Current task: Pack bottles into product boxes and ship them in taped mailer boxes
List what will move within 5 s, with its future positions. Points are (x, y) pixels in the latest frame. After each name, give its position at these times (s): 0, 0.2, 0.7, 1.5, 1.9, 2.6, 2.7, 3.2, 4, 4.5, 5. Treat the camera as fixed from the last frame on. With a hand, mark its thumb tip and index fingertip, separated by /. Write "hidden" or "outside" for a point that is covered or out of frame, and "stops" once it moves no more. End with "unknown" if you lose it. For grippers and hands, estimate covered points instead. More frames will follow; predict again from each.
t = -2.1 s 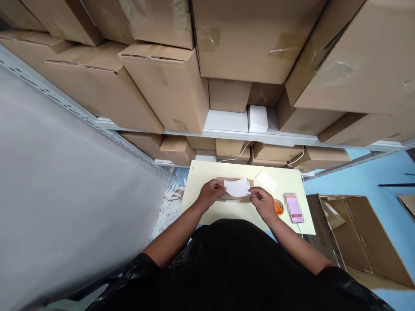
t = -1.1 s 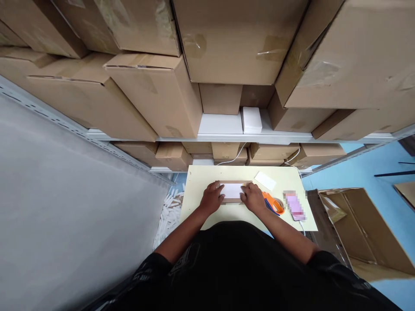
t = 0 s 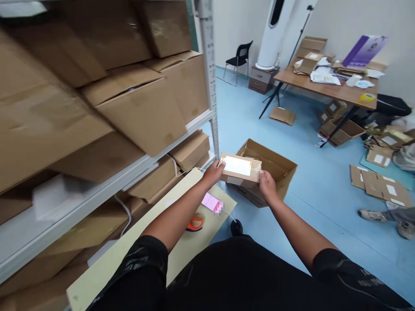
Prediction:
white shipping label: (237, 166) (257, 149) (247, 156) hidden hidden hidden hidden hidden hidden hidden hidden
small sealed brown mailer box: (241, 169) (259, 152) (248, 159) hidden hidden hidden hidden hidden hidden hidden hidden
left hand: (224, 163)/(224, 162) (248, 144)/(243, 142) (217, 166)/(218, 169) outside outside unknown
right hand: (260, 171)/(257, 173) (277, 155)/(273, 158) (262, 170)/(261, 173) (174, 235)/(177, 231) (129, 298)/(136, 287) outside outside outside unknown

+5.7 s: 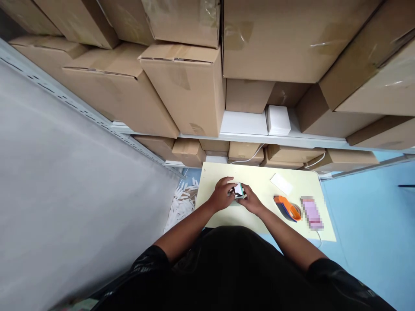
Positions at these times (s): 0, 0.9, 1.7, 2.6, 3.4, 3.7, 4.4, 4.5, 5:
green and pink product box: (239, 192) (243, 200) (244, 202) hidden hidden hidden hidden hidden hidden
pale blue bottle: hidden hidden (240, 197) (238, 208) (240, 208) (256, 210) (265, 200) (261, 201) (252, 201)
left hand: (232, 194)/(237, 186) (242, 207)/(237, 200) (240, 208)/(239, 197) (221, 199)/(222, 189) (234, 205)/(246, 199) (246, 219)/(251, 207) (254, 220)/(251, 202) (250, 216)/(252, 204) (238, 210)/(249, 205)
right hand: (237, 200)/(238, 184) (243, 208)/(240, 192) (242, 207)/(244, 194) (251, 210)/(240, 202) (248, 198)/(239, 188) (270, 200)/(259, 185) (274, 198)/(267, 179) (277, 196)/(263, 181) (262, 198)/(255, 185)

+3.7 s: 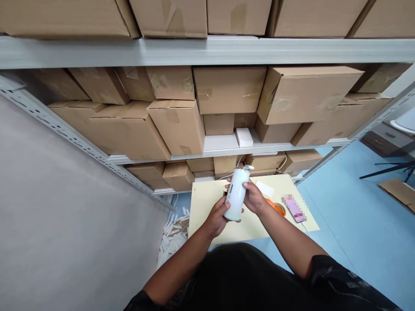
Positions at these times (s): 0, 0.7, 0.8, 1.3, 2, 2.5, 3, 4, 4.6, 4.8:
green and pink product box: hidden hidden hidden hidden hidden hidden (227, 194) (231, 201) stops
pale blue bottle: (237, 194) (241, 186) (239, 186) (232, 189) (235, 188) (237, 193) (239, 191) (235, 186) (243, 195) (242, 198)
left hand: (230, 201)/(235, 197) (236, 200)/(234, 193) (233, 199)/(235, 194) (223, 197)/(233, 196) (234, 203)/(231, 194) (233, 206)/(235, 195) (238, 204)/(238, 192) (231, 206)/(226, 190) (232, 207)/(226, 192) (234, 208)/(227, 193)
right hand: (242, 181)/(236, 176) (244, 179)/(241, 172) (245, 177)/(238, 173) (237, 181)/(233, 176) (239, 179)/(236, 175) (246, 179)/(248, 163) (240, 179)/(241, 172) (236, 181)/(244, 175) (238, 202)/(246, 188) (236, 205)/(243, 192)

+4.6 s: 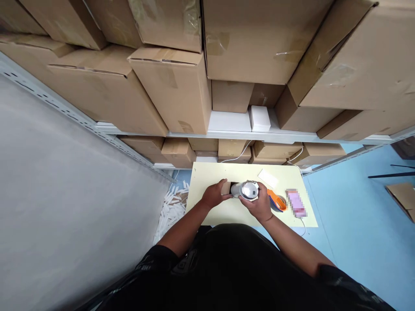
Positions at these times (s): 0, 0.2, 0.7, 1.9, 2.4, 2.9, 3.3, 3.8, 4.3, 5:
green and pink product box: (232, 190) (232, 191) (236, 195) (233, 189) (220, 183) (203, 167) stops
pale blue bottle: (246, 190) (244, 193) (238, 195) hidden hidden hidden hidden hidden hidden hidden
left hand: (231, 197)/(227, 180) (233, 199)/(228, 182) (232, 201)/(228, 183) (229, 199)/(226, 185) (219, 195)/(214, 181) (199, 176)/(198, 164) (198, 181)/(195, 172) (206, 229)/(201, 223) outside outside
right hand: (239, 197)/(251, 183) (237, 201)/(247, 186) (235, 202)/(241, 189) (240, 200)/(238, 187) (224, 197)/(222, 181) (203, 177)/(206, 166) (214, 185)/(216, 181) (226, 202)/(225, 200) (195, 264)/(195, 254) outside

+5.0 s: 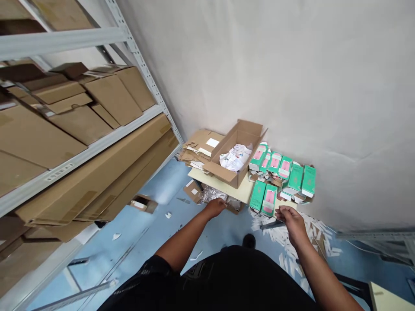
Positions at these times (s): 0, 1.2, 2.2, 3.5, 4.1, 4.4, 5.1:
brown mailer box with old tape and labels: (206, 143) (207, 142) (218, 113) outside outside outside outside
left hand: (225, 206)/(225, 205) (196, 143)/(189, 137) (185, 110)/(191, 109) outside outside outside outside
right hand: (279, 207)/(279, 207) (241, 143)/(242, 146) (233, 127)/(242, 125) outside outside outside outside

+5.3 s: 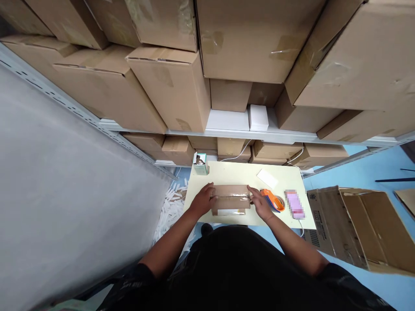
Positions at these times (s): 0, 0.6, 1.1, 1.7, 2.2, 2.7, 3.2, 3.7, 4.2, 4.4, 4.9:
orange and blue tape dispenser: (273, 200) (273, 200) (267, 195) (235, 195) (232, 196) (232, 197) (227, 196) (231, 194) stops
left hand: (216, 198)/(217, 191) (221, 196)/(226, 195) (225, 199)/(229, 199) (220, 191)/(224, 194) (221, 192)/(222, 195) (222, 192)/(221, 196) (218, 193)/(217, 196) (201, 191)/(204, 194) (207, 192)/(208, 191) (212, 191)/(212, 193) (219, 197)/(223, 187)
right hand: (251, 196)/(246, 187) (253, 199)/(254, 194) (268, 201)/(271, 195) (240, 196)/(238, 193) (235, 198)/(235, 194) (235, 198)/(235, 195) (230, 206)/(227, 192) (233, 203)/(233, 191) stops

